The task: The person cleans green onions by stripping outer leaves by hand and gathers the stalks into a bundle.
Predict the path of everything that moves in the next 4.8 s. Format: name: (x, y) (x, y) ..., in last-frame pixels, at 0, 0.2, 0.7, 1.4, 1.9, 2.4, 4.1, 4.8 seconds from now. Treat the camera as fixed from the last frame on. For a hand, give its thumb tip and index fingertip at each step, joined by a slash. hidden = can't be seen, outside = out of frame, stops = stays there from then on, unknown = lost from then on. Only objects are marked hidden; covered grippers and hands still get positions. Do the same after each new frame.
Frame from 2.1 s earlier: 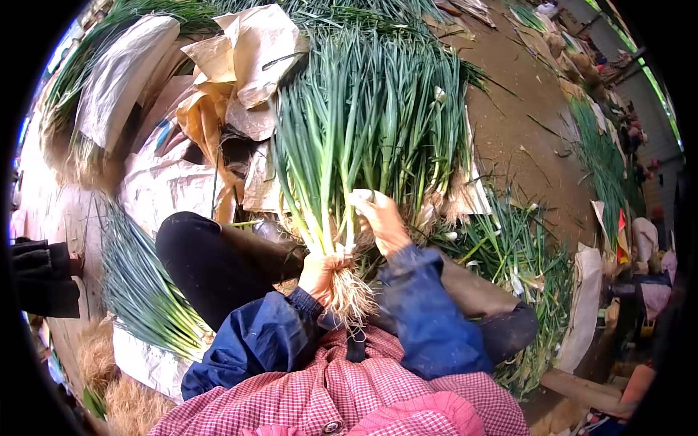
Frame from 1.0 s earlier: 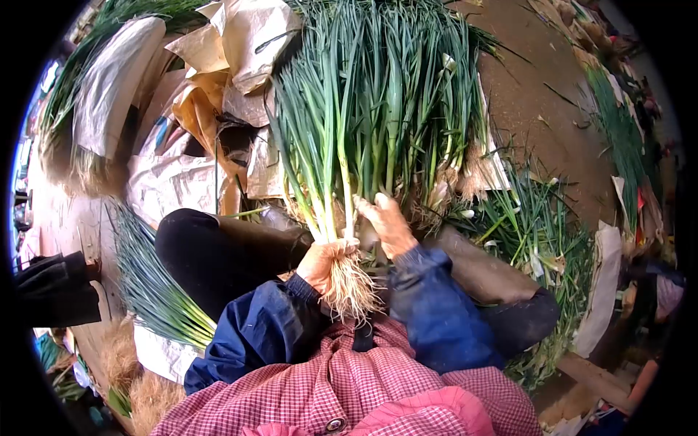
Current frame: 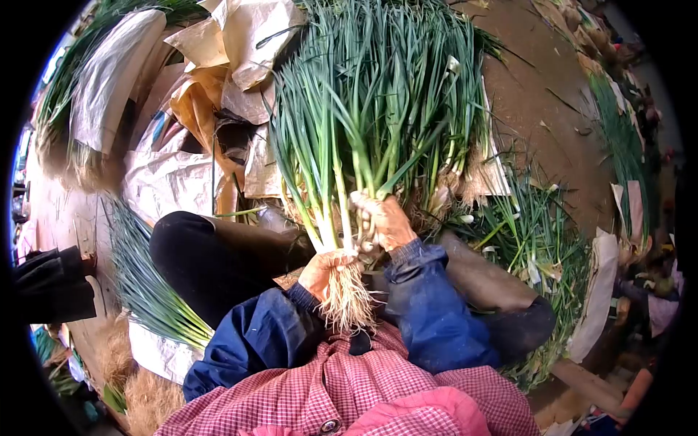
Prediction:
bundle of cleaned green onions: (318, 180) (296, 174) (319, 174) (315, 179) (309, 175) (315, 174) (299, 165) (323, 170)
handful of untrimmed green onions: (378, 158) (451, 134) (381, 166) (421, 171) (401, 158) (433, 180) hidden hidden
left hand: (346, 256)/(359, 246) (333, 251)/(351, 235) (361, 248)/(359, 234) (345, 251)/(360, 236) (350, 254)/(351, 239) (355, 250)/(355, 237) (338, 241)/(359, 220) (356, 245)/(360, 228)
right hand: (371, 193)/(366, 196) (429, 168)/(421, 172) (371, 209)/(368, 212) (410, 209)/(398, 207) (375, 188)/(372, 191) (400, 217)/(390, 221) (393, 228)/(394, 231) (377, 209)/(379, 214)

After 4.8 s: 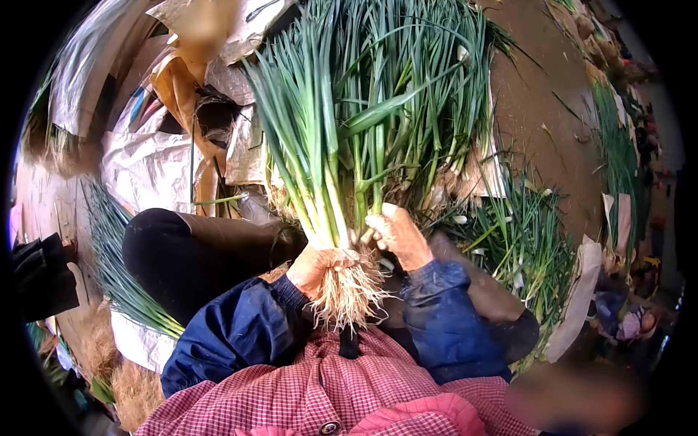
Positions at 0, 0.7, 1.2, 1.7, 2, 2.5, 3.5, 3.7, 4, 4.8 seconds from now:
stripped green onion leaves: hidden (439, 208) (368, 189) (425, 220) (365, 207) (403, 190) (388, 215) (441, 248) (403, 237) (432, 251)
left hand: (347, 257)/(352, 236) (349, 253)/(347, 237) (349, 276)/(342, 248) (347, 263)/(347, 239) (353, 263)/(346, 233) (344, 260)/(340, 245) (346, 259)/(342, 243) (356, 261)/(349, 247) (356, 255)/(353, 241) (339, 272)/(342, 256)
right hand: (371, 212)/(372, 217) (458, 236)/(446, 228) (375, 192)/(370, 185) (444, 240)/(434, 230) (390, 223)/(375, 222) (371, 209)/(371, 200) (363, 252)/(360, 253) (403, 273)/(391, 267) (360, 278)/(353, 284) (357, 215)/(360, 216)

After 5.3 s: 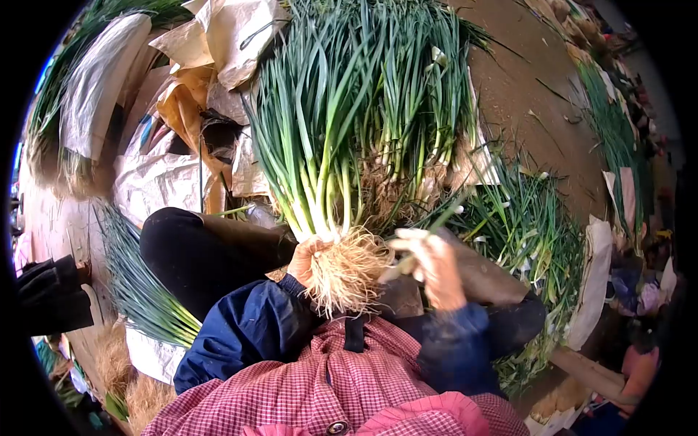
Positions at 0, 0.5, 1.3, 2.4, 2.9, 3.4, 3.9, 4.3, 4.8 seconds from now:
bundle of cleaned green onions: (312, 169) (302, 176) (258, 155) (304, 157) (304, 170) (312, 176) (302, 170) (307, 172) (319, 177)
few untrimmed green onions: hidden hidden (387, 128) (404, 128) (372, 160) (373, 165) (384, 156) (434, 164) (389, 147)
stripped green onion leaves: (434, 227) (530, 196) hidden hidden hidden hidden hidden hidden hidden
left hand: (324, 246)/(339, 236) (308, 249)/(327, 241) (264, 250)/(291, 222) (333, 240)/(352, 214) (325, 247)/(345, 227) (337, 247)/(351, 228) (309, 247)/(339, 236) (323, 246)/(350, 229) (347, 248)/(356, 236)
right hand: (419, 234)/(402, 240) (503, 231)/(481, 210) (367, 195)/(363, 196) (389, 173)/(392, 172) (376, 210)/(366, 210) (362, 200)/(364, 196) (367, 200)/(350, 199) (404, 208)/(397, 205) (368, 191)/(373, 191)

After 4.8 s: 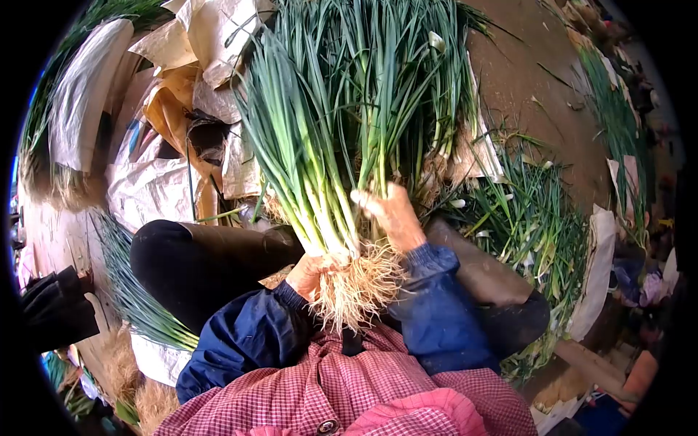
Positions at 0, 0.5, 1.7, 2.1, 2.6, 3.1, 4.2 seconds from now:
bundle of cleaned green onions: (308, 183) (303, 179) (297, 171) (307, 175) (303, 177) (291, 174) (293, 177)
few untrimmed green onions: (384, 147) (392, 162) hidden hidden hidden hidden hidden
left hand: (340, 261)/(350, 244) (330, 259)/(341, 242) (323, 264)/(340, 225) (336, 250)/(350, 236) (336, 251)/(349, 235) (325, 254)/(353, 234) (322, 266)/(348, 243)
right hand: (362, 196)/(368, 194) (373, 218)/(370, 219) (400, 161)/(404, 153) (365, 212)/(367, 206) (397, 232)/(394, 226) (449, 190)/(448, 182) (379, 188)/(367, 182)

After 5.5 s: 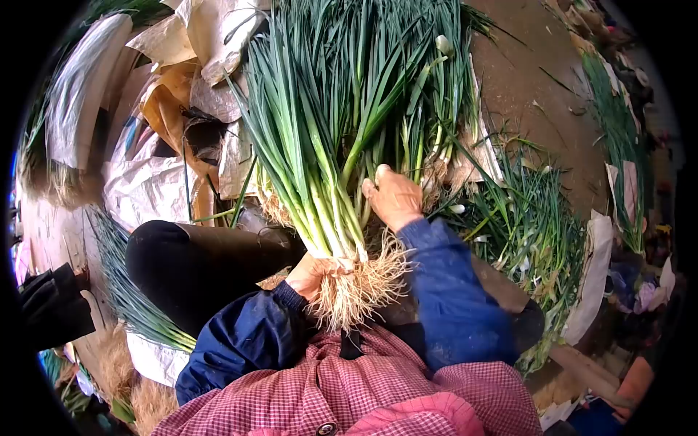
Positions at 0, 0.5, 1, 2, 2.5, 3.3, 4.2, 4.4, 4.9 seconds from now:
bundle of cleaned green onions: (313, 183) (315, 182) (309, 179) (293, 173) (306, 174) (310, 162) (268, 120) (239, 156) (267, 196)
left hand: (343, 266)/(350, 247) (335, 267)/(349, 244) (335, 268)/(339, 252) (317, 284)/(345, 255) (316, 275)/(345, 245) (326, 249)/(332, 240) (266, 282)/(321, 244) (209, 319)/(265, 268) (235, 327)/(296, 284)
right hand: (368, 186)/(380, 192) (458, 218)/(453, 213) (367, 189)/(367, 193) (383, 178)/(371, 166) (488, 234)/(490, 224) (327, 253)/(324, 234) (523, 341)/(509, 337) (430, 295)/(418, 257) (432, 244)/(445, 218)

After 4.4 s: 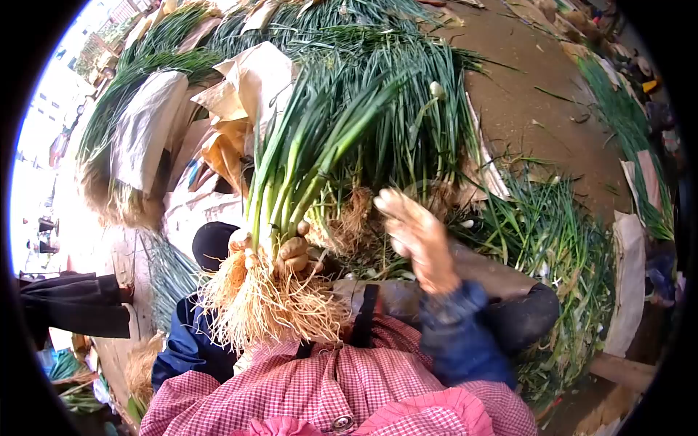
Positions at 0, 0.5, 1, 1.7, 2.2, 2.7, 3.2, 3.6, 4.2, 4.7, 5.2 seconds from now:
bundle of cleaned green onions: (286, 185) (307, 216) (317, 220) (209, 166) (124, 181) (122, 317) (221, 331) (188, 304) stops
bunch of green onions with muddy roots: hidden hidden hidden hidden hidden hidden (319, 173) (319, 173) (339, 161) (327, 147) (386, 138)
left hand: (260, 233)/(298, 214) (274, 253)/(317, 235) (285, 261)/(335, 252) (182, 259)/(210, 238) (144, 307)/(156, 286) (202, 385)/(205, 379) (236, 369)/(236, 365) (159, 289)/(159, 284) (302, 192)/(305, 197) (318, 170)/(314, 169) (388, 203)/(381, 189)
right hand: (394, 220)/(390, 207) (427, 231)/(436, 211) (439, 216)/(447, 194) (304, 160)/(317, 149) (428, 232)/(431, 230) (411, 253)/(411, 255) (362, 226)/(362, 225) (354, 182)/(355, 178) (335, 198)/(340, 195) (324, 172)/(328, 179) (399, 177)/(411, 183)

